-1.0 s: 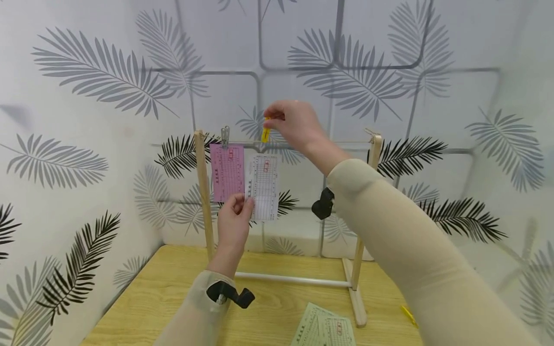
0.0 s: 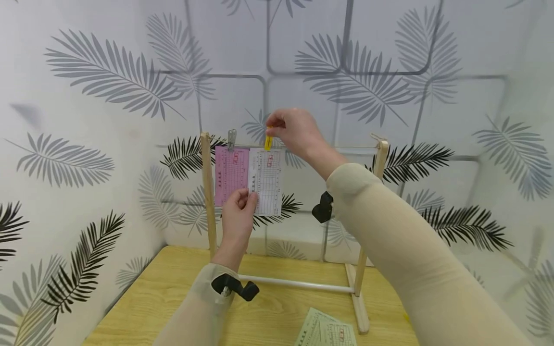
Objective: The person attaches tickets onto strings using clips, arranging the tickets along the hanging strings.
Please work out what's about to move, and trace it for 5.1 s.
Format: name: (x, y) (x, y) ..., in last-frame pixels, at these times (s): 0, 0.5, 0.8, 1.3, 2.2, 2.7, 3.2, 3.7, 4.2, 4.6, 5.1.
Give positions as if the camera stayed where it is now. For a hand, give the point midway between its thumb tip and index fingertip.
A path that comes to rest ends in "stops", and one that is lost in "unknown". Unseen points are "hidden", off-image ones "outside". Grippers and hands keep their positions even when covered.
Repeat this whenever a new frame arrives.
left hand: (260, 191) (260, 193) (260, 193) (259, 193) (256, 195) (253, 197) (252, 204) (256, 215) (266, 231) (278, 244) (291, 259)
right hand: (269, 134) (268, 137) (267, 139) (267, 140) (272, 142) (287, 146) (303, 163) (313, 190) (332, 219) (348, 242) (362, 260)

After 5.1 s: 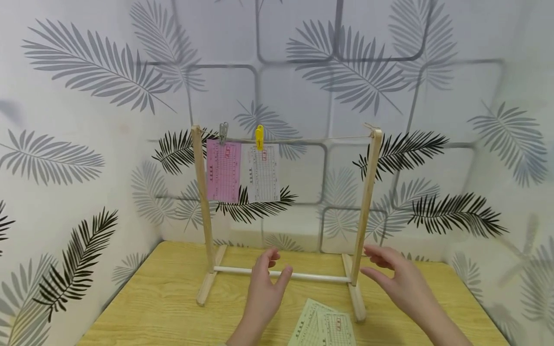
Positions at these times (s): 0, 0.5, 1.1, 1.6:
left hand: (287, 251) (300, 262) (307, 273) (318, 290)
right hand: (357, 251) (371, 265) (386, 275) (400, 280)

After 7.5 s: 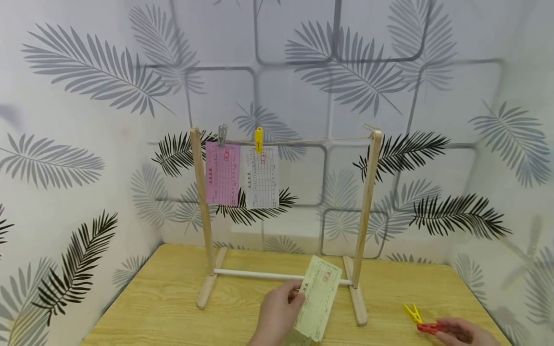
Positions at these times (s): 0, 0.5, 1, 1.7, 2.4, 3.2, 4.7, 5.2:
pale green ticket: (318, 298) (314, 283) (312, 262) (307, 231) (301, 211) (299, 197) (300, 186) (298, 185)
red clip: hidden (432, 306) (418, 260) (380, 203) (344, 155) (317, 135) (302, 136) (301, 143)
left hand: (305, 281) (302, 268) (298, 249) (295, 224) (290, 207) (289, 195) (290, 186) (289, 185)

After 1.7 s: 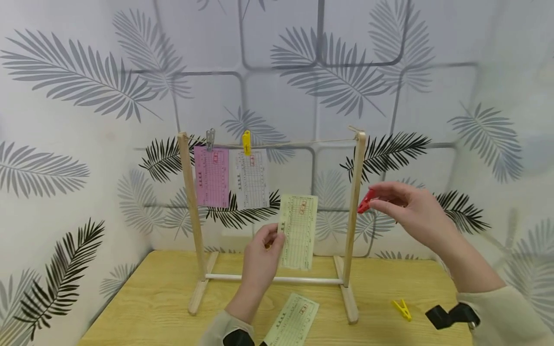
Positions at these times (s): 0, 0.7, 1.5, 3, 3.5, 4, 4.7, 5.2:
pale green ticket: (297, 232) (290, 212) (288, 198) (289, 188) stops
red clip: (366, 202) (330, 157) (304, 137) (289, 139) (289, 145) stops
left hand: (285, 226) (280, 209) (279, 197) (279, 188) stops
right hand: (364, 196) (328, 156) (304, 135) (288, 133) (288, 139) (287, 141) (288, 139) (292, 140)

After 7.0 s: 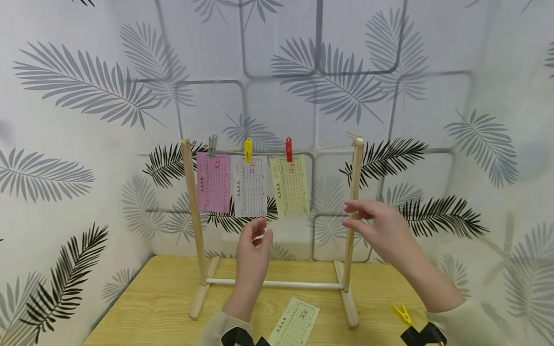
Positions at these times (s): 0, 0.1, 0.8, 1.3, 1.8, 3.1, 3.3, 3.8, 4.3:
left hand: (272, 221) (273, 226) (281, 253) (289, 271) (289, 284) (288, 299) (288, 301) (290, 305) (291, 307)
right hand: (340, 210) (344, 215) (369, 250) (382, 270) (392, 284) (404, 298) (401, 298) (396, 299) (394, 300)

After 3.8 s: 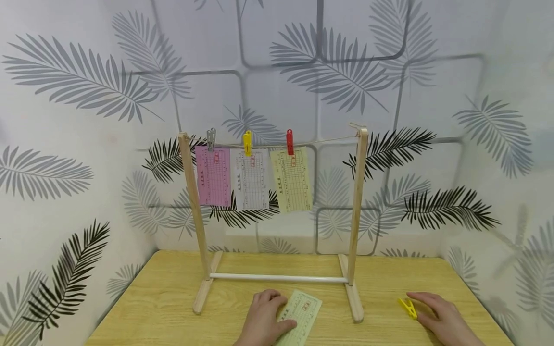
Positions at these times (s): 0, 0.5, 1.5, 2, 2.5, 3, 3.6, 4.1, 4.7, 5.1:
pale green ticket: (298, 319) (296, 318) (295, 309) (293, 304) (293, 303) (293, 303) (293, 302) (296, 288) (312, 255) (318, 230)
yellow clip: (409, 308) (407, 307) (409, 308) (410, 308) (411, 306) (416, 298) (418, 293) (414, 273) (406, 218) (396, 172)
left hand: (293, 300) (295, 302) (287, 289) (284, 286) (284, 286) (284, 285) (284, 285) (286, 271) (299, 243) (303, 223)
right hand: (401, 293) (399, 294) (401, 297) (404, 297) (406, 296) (411, 288) (415, 282) (412, 261) (404, 211) (395, 170)

